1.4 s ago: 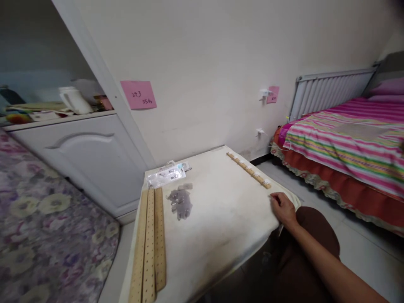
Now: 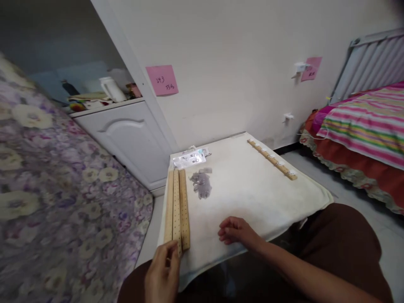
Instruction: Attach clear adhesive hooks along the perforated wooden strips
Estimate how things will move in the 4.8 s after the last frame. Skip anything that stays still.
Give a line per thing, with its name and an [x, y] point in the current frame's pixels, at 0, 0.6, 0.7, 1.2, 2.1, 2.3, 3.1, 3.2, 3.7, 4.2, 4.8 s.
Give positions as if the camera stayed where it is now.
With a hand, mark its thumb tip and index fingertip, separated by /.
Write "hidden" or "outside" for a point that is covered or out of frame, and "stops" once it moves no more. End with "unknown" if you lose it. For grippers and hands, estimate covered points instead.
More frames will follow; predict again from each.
perforated wooden strip: [184, 207] [184, 207] [184, 207] [183, 208] [191, 202] [193, 202] [239, 225] [241, 224] [241, 219] stops
left hand: [175, 253]/[173, 248] [183, 254]/[185, 250] [184, 253]/[186, 250] [190, 252]/[195, 241] [205, 251]/[206, 237] [204, 253]/[205, 240] [203, 242]/[202, 228] [203, 238]/[202, 224] [198, 224]/[190, 209] stops
right hand: [223, 230]/[223, 229] [193, 244]/[195, 240] [193, 246]/[196, 240] [196, 247]/[198, 240] [198, 229]/[201, 214] [205, 227]/[202, 214] [275, 243]/[267, 231] [277, 240]/[270, 230] [279, 231]/[272, 221] stops

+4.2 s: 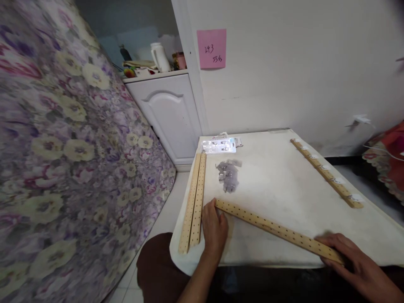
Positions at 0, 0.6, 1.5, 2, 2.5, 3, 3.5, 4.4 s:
perforated wooden strip: [273, 228] [272, 227] [255, 219] [265, 224] stops
clear adhesive hook: hidden hidden [226, 184] [228, 188] [227, 190] [221, 199] stops
left hand: [220, 214]/[216, 199] [219, 213]/[217, 199] [214, 200]/[218, 196] [210, 200]/[214, 197] [206, 199]/[210, 195] [218, 200]/[221, 203] [215, 206]/[217, 201] [219, 224]/[224, 214]
right hand: [324, 260]/[315, 241] [321, 262]/[313, 244] [229, 184]/[229, 181] [231, 184]/[235, 187] [229, 185]/[232, 189] [220, 194]/[223, 196] [227, 196]/[228, 198] [226, 196]/[225, 196]

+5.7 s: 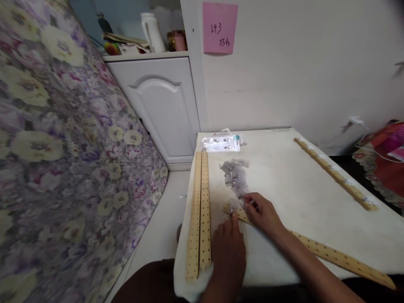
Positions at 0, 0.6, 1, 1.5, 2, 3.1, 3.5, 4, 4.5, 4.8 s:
perforated wooden strip: [299, 239] [297, 240] [279, 243] [270, 244] [262, 238] stops
clear adhesive hook: [233, 206] [221, 193] stops
clear adhesive hook: hidden hidden hidden [242, 194] [243, 192] [238, 203] stops
left hand: [236, 233]/[235, 216] [238, 235]/[241, 234] [238, 235]/[241, 235] [238, 235]/[241, 234] [237, 232]/[240, 233] [234, 230]/[237, 219] [234, 228]/[238, 223] [235, 231]/[237, 216] stops
right hand: [247, 204]/[244, 198] [299, 245]/[294, 239] [278, 246]/[276, 241] [268, 245]/[269, 237] [248, 190]/[249, 191] [242, 201]/[245, 200] [243, 205]/[238, 200] [245, 205]/[240, 200] stops

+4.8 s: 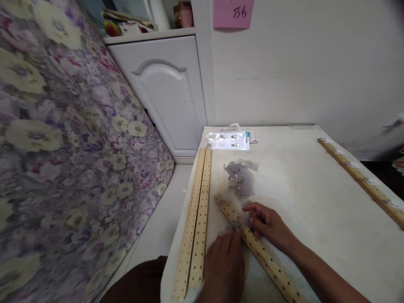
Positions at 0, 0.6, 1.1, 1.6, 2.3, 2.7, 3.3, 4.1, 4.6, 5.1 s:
perforated wooden strip: [264, 258] [264, 258] [264, 258] [264, 258] [264, 258] [264, 258] [276, 271] [269, 270] [265, 272] [263, 270]
clear adhesive hook: [241, 220] [241, 221] [241, 221] [239, 220] [239, 220] [240, 220] [235, 213] stops
left hand: [235, 251]/[239, 232] [235, 250]/[240, 233] [233, 250]/[240, 234] [234, 247]/[239, 230] [233, 247]/[239, 232] [233, 248]/[240, 234] [230, 250]/[238, 249] [224, 247]/[230, 226] [224, 247]/[230, 226] [225, 250]/[235, 238]
right hand: [250, 221]/[245, 213] [249, 220]/[244, 213] [249, 220]/[244, 213] [248, 218]/[241, 210] [248, 218]/[242, 210] [253, 219]/[251, 213] outside/[286, 282] [276, 294]/[278, 287] [270, 290]/[272, 284] [266, 234]/[266, 235]

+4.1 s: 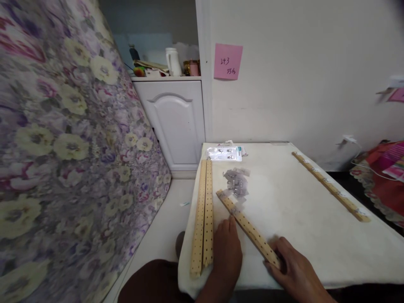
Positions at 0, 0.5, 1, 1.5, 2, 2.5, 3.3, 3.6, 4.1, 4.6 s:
clear adhesive hook: hidden hidden hidden [242, 184] [258, 188] [261, 193] [251, 222] [252, 226] stops
left hand: [229, 234]/[232, 218] [229, 234]/[232, 218] [230, 235]/[236, 228] [230, 236]/[237, 227] [231, 237]/[238, 229] [233, 235]/[238, 230] [237, 246]/[242, 228] [237, 245]/[244, 229] stops
right hand: [271, 262]/[272, 257] [266, 259]/[267, 255] [259, 217]/[260, 220] [246, 185]/[249, 188] [262, 189]/[265, 194] [269, 193]/[267, 191] [255, 217]/[252, 215] [254, 222]/[251, 218] [256, 224]/[254, 221] [256, 225]/[254, 221]

